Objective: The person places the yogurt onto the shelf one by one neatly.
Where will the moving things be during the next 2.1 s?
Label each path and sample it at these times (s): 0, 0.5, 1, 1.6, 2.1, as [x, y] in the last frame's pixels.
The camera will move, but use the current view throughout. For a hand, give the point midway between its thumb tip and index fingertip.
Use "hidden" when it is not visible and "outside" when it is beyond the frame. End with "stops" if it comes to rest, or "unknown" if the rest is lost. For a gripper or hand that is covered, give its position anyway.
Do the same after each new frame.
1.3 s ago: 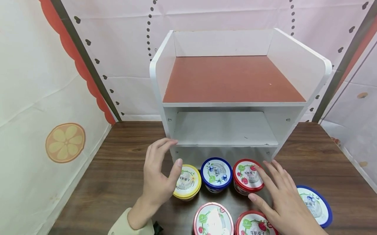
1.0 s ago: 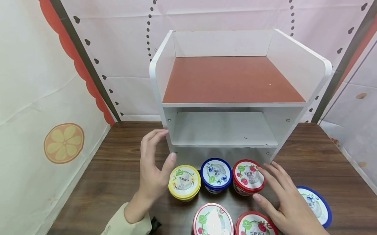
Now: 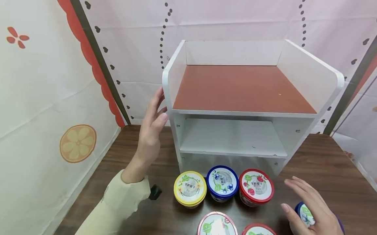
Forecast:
left hand: [157, 101] [160, 76] [162, 78] stops
right hand: [273, 190] [285, 186] [286, 187] [292, 185] [295, 189]

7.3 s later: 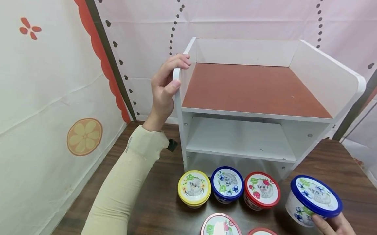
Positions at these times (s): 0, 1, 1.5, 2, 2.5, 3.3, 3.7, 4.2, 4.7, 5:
blueberry yogurt cup with blue lid: [312, 202] [307, 197] [298, 190] [292, 183] [284, 181] [278, 174] [277, 173] [273, 174] [267, 170] [263, 165]
right hand: [302, 202] [300, 198] [292, 193] [285, 188] [279, 183] [274, 175] [272, 174] [268, 177] [262, 172] [258, 167]

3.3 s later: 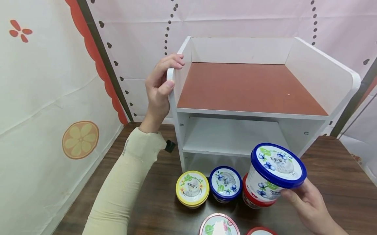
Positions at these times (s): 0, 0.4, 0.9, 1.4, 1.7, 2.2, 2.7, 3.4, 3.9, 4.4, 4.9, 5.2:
blueberry yogurt cup with blue lid: [275, 173] [274, 172] [271, 173] [264, 169] [260, 165] [256, 156] [255, 150] [255, 140] [252, 135] [248, 127] [247, 119] [247, 116]
right hand: [271, 174] [270, 172] [265, 176] [259, 172] [255, 166] [252, 158] [250, 152] [251, 142] [249, 138] [247, 130] [245, 122] [244, 120]

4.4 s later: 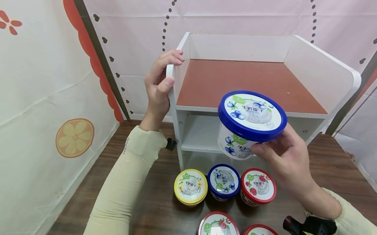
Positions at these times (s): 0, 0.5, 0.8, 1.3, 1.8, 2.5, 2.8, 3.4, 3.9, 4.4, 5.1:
blueberry yogurt cup with blue lid: [250, 125] [249, 117] [248, 114] [246, 110] [248, 103] [250, 91] [247, 88] [239, 87] [235, 84] [233, 83] [229, 81]
right hand: [248, 129] [246, 120] [245, 118] [245, 114] [245, 107] [246, 94] [244, 91] [235, 87] [232, 84] [228, 86] [227, 84]

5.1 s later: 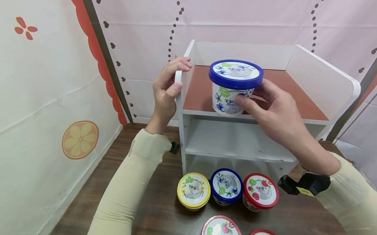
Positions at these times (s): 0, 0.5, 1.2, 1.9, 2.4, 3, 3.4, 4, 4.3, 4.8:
blueberry yogurt cup with blue lid: [234, 87] [230, 86] [225, 85] stops
right hand: [232, 90] [228, 92] [222, 91] [218, 92] [229, 93] [239, 97] [246, 101] [250, 110] [255, 116] [259, 127]

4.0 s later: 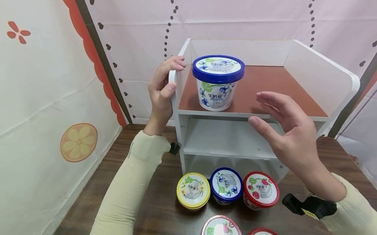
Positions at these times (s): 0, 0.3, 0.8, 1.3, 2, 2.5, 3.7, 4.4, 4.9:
right hand: [247, 109] [251, 114] [256, 126] [259, 138] [267, 153] [270, 159] [268, 168] [264, 172] [260, 176]

